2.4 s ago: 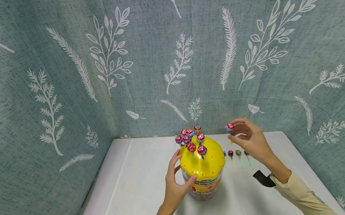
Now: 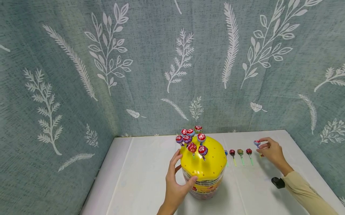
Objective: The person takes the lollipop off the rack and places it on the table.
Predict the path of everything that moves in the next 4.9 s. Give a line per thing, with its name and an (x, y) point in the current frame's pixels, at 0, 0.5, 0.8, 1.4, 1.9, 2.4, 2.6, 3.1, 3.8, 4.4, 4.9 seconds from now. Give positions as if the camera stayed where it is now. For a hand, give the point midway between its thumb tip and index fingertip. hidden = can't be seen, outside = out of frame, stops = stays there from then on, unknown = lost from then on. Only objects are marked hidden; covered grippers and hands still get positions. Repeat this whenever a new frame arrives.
light blue lollipop: (257, 143) (257, 150) (257, 150) (261, 150) stops
purple lollipop: (203, 150) (203, 150) (203, 150) (203, 150) (203, 150) (203, 150) (203, 150) (203, 150) (202, 151) (206, 145) (228, 138)
right hand: (252, 145) (253, 151) (254, 151) (256, 148) (250, 140) (235, 134) (227, 135) (208, 145) (198, 152) (203, 146) (224, 140)

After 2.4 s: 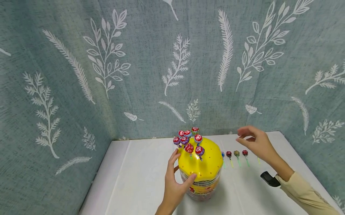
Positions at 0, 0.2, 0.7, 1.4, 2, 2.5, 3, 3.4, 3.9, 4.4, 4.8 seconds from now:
purple lollipop: (199, 151) (199, 151) (199, 151) (199, 152) (204, 146) (225, 139) (247, 135) (258, 136) (266, 139) (268, 143) (268, 147)
right hand: (231, 135) (223, 136) (204, 145) (196, 152) (200, 146) (220, 141) (240, 137) (251, 136) (259, 139) (262, 144) (263, 147)

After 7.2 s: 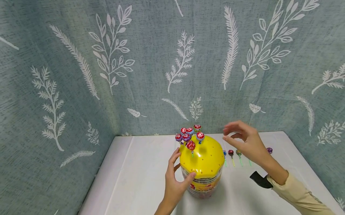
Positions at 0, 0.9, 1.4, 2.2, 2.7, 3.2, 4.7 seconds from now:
light blue lollipop: (201, 137) (200, 136) (205, 131) (228, 138) (232, 148) (229, 159) (227, 174)
right hand: (219, 133) (195, 137) (200, 132) (223, 139) (226, 149) (223, 160) (223, 174)

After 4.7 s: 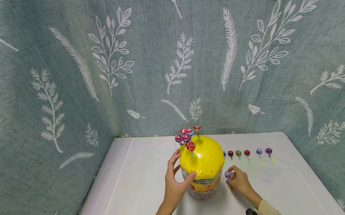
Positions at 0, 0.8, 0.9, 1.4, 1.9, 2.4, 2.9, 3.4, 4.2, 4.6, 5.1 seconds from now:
green lollipop: (197, 129) (197, 129) (197, 129) (197, 129) (197, 129) (197, 129) (204, 122) (218, 129) (232, 146) (236, 155) (235, 164)
right hand: (223, 175) (223, 154) (222, 150) (215, 135) (194, 131) (192, 131) (199, 124) (213, 130) (227, 147) (230, 154) (229, 164)

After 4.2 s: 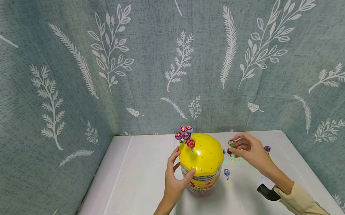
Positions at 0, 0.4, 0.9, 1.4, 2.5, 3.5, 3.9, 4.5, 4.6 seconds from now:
green lollipop: (232, 143) (235, 152) (234, 161) (235, 172) stops
right hand: (226, 144) (229, 152) (228, 161) (230, 171) (230, 159) (218, 143) (207, 142) (187, 143) (185, 144)

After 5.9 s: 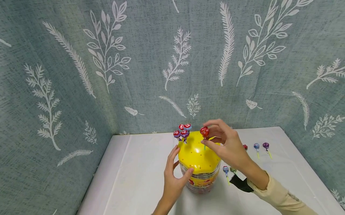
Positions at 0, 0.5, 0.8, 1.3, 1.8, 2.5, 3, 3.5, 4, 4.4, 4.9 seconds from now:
red lollipop: (205, 132) (222, 131) (230, 133) (237, 141) (241, 151) (243, 161) (243, 166) (241, 169) stops
right hand: (198, 134) (216, 134) (224, 136) (230, 142) (234, 152) (237, 161) (237, 168) (238, 168) (238, 159) (232, 145) (219, 133)

